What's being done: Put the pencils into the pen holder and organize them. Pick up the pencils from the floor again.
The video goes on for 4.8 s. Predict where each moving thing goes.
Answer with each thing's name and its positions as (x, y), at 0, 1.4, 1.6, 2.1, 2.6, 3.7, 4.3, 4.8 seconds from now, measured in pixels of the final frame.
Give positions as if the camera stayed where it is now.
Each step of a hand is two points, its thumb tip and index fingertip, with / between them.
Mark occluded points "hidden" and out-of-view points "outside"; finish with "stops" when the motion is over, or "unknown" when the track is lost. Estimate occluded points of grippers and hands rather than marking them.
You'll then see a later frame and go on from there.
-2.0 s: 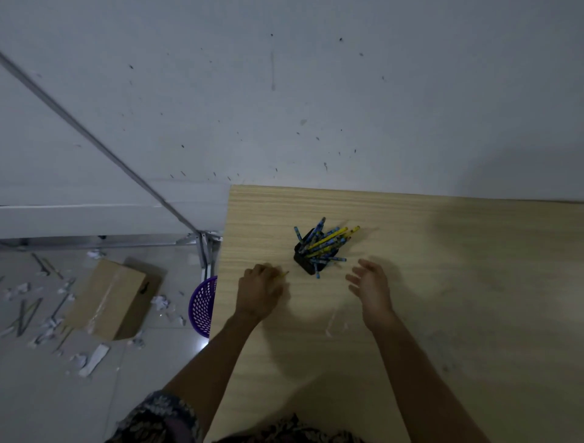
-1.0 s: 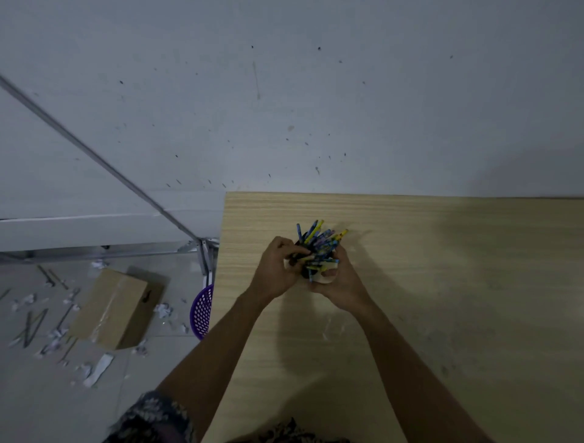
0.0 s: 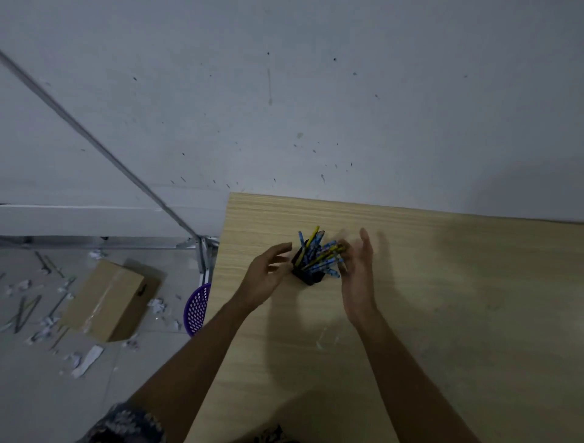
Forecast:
bunch of blue and yellow pencils: hidden hidden hidden hidden hidden hidden (54, 302) (21, 289)
bunch of yellow and blue pencils: hidden hidden hidden hidden hidden (68, 328) (54, 314) (51, 264)
left hand: (289, 264)/(290, 247) outside outside outside outside (54, 317)/(56, 321) (51, 310)/(51, 311) (23, 297)/(18, 299)
right hand: (355, 242)/(355, 231) outside outside outside outside (66, 328)/(67, 331) (50, 304)/(48, 308) (48, 268)/(53, 269)

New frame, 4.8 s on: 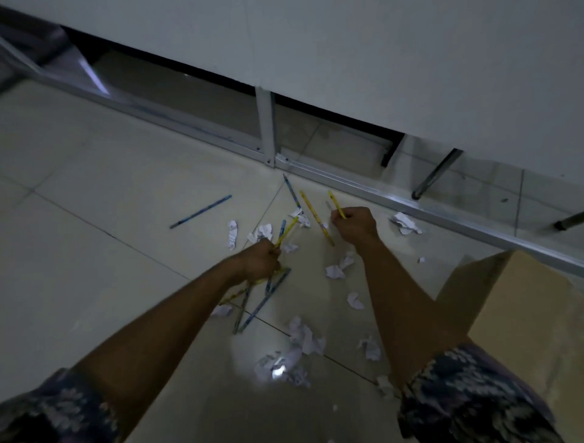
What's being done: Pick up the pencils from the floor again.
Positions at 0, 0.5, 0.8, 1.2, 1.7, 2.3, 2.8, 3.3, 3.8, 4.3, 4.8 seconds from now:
bunch of blue and yellow pencils: (282, 237) (244, 244) (258, 256) (255, 253) (213, 274) (207, 309) (201, 321) (214, 334) (192, 302) (199, 192) (203, 193)
bunch of yellow and blue pencils: (339, 207) (321, 228) (321, 267) (311, 294) (286, 260) (273, 255) (263, 271) (276, 339) (287, 298) (260, 213) (252, 186)
yellow pencil: (317, 217) (307, 221) (317, 250) hidden hidden hidden hidden hidden hidden hidden hidden
yellow pencil: (246, 289) (246, 289) (266, 283) (269, 266) (226, 289) hidden hidden hidden hidden hidden hidden
blue pencil: (265, 301) (265, 301) (265, 301) (265, 301) (265, 301) (264, 286) (260, 284) hidden hidden hidden hidden
blue pencil: (201, 211) (201, 211) (201, 211) (201, 211) (201, 211) (201, 211) (201, 211) (201, 211) (201, 211) (201, 211) (216, 205)
blue pencil: (293, 193) (293, 193) (293, 193) (293, 193) (293, 193) (293, 193) (293, 193) (293, 193) (293, 193) (293, 193) (276, 207)
left hand: (276, 256)/(277, 259) (246, 253)/(249, 266) (269, 275)/(264, 269) (266, 262)/(265, 269) (226, 265)/(233, 265) (232, 291)/(218, 308) (217, 299)/(221, 311) (244, 309)/(250, 310) (220, 274)/(208, 291) (212, 212)/(202, 207) (214, 206)/(207, 212)
right hand: (334, 214)/(333, 219) (323, 238)/(326, 239) (315, 265)/(307, 261) (306, 292)/(299, 292) (274, 272)/(294, 277) (268, 268)/(269, 275) (258, 283)/(273, 287) (245, 336)/(267, 355) (265, 280)/(266, 303) (271, 229)/(278, 235) (249, 206)/(261, 208)

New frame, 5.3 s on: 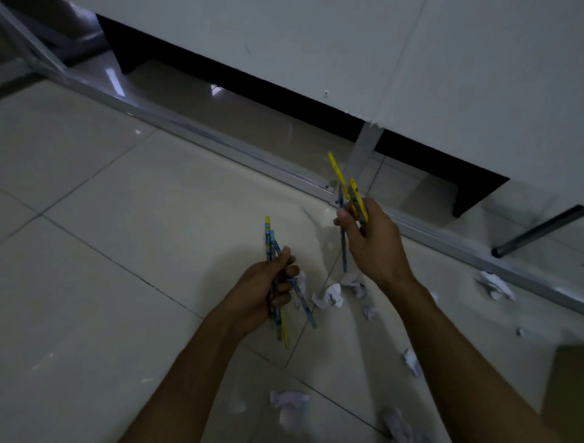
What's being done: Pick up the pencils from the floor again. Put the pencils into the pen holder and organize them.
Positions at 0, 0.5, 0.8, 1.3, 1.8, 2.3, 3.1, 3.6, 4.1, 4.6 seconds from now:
bunch of blue and yellow pencils: (276, 281) (305, 280) (302, 252) (275, 265) (283, 275) (277, 268) (423, 258) hidden hidden hidden
bunch of yellow and blue pencils: (351, 203) (372, 297) (355, 316) (401, 292) (392, 294) (378, 296) (525, 320) hidden hidden hidden
left hand: (289, 251)/(294, 264) (323, 245)/(336, 256) (328, 218)/(338, 232) (294, 250)/(299, 287) (304, 271)/(310, 288) (291, 268)/(286, 301) (470, 237)/(434, 279) unknown
right hand: (342, 209)/(344, 214) (363, 265)/(347, 279) (340, 298)/(335, 321) (381, 268)/(370, 302) (371, 284)/(361, 302) (363, 290)/(360, 321) (540, 281)/(482, 321) unknown

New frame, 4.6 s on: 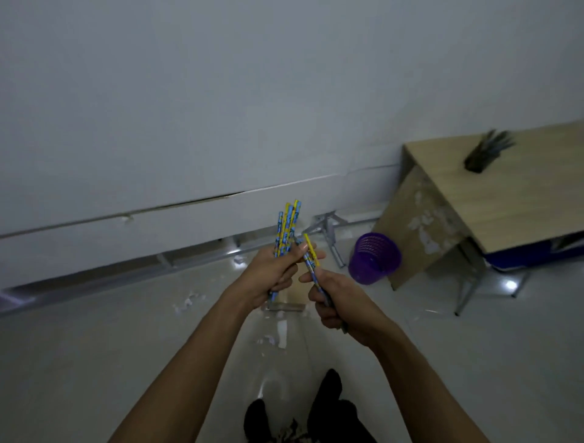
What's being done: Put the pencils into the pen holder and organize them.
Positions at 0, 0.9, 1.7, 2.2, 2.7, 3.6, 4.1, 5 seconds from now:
black mesh pen holder: (478, 160) (478, 160) (478, 160) (478, 160) (478, 160) (504, 147) (508, 144) (500, 147)
bunch of blue and yellow pencils: (284, 242) (514, 208) (503, 139) (494, 134) (499, 120) (502, 127) hidden hidden
bunch of yellow and blue pencils: (318, 277) (550, 242) (542, 153) (517, 123) (514, 128) hidden hidden hidden
left hand: (305, 244)/(312, 254) (533, 210)/(539, 227) (519, 134)/(517, 143) (496, 133)/(501, 134) (500, 109)/(502, 126) (519, 133)/(492, 127) (509, 138)/(484, 132) (508, 154)/(485, 140)
right hand: (316, 266)/(301, 281) (545, 229)/(529, 237) (536, 150)/(533, 163) (512, 124)/(516, 132) (512, 127)/(509, 125) (535, 93)/(523, 91) (504, 114)/(501, 115) (507, 126)/(500, 118)

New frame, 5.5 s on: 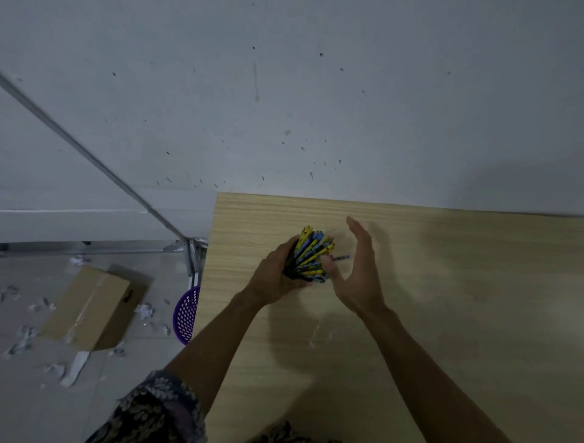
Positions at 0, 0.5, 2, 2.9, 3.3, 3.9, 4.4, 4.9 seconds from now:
black mesh pen holder: (300, 265) (304, 264) (309, 265) (305, 261) (333, 212) (345, 205) stops
left hand: (316, 283)/(300, 238) (313, 279)/(301, 238) (296, 259)/(298, 244) (266, 278)/(256, 245) (266, 279)/(255, 244) (267, 279)/(256, 244) (267, 291)/(265, 283) (170, 421)/(183, 421)
right hand: (325, 254)/(348, 221) (301, 230)/(309, 229) (325, 241)/(327, 238) (302, 274)/(315, 245) (324, 217)/(356, 207) (324, 213)/(355, 214) (309, 303)/(314, 298) (213, 403)/(218, 397)

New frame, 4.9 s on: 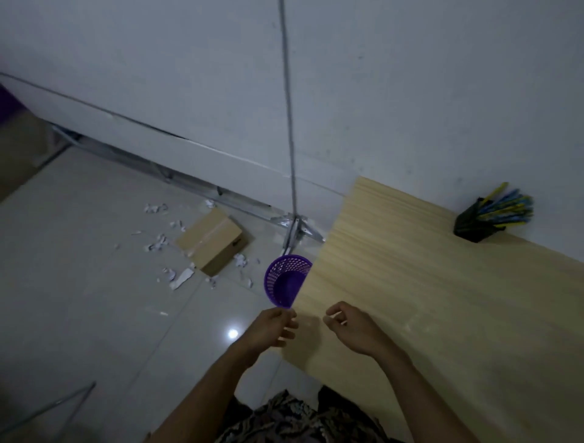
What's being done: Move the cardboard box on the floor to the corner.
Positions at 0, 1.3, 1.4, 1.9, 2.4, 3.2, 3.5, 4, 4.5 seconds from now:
taped cardboard box: (213, 241) (213, 241) (213, 241) (213, 241) (207, 239) (181, 213) (150, 186) (96, 152) (12, 161)
left hand: (293, 309)/(298, 318) (117, 220)/(126, 228) (124, 214)/(131, 222) (182, 240)/(184, 251) (194, 247)/(181, 251) (150, 207)/(143, 208) (108, 172)/(106, 174) (41, 154)/(39, 145) outside
right hand: (324, 316)/(326, 316) (169, 225)/(163, 225) (173, 221)/(169, 221) (209, 232)/(213, 226) (223, 231)/(235, 226) (198, 210)/(217, 215) (174, 183)/(196, 192) (128, 122)/(149, 144) (27, 134)/(58, 138)

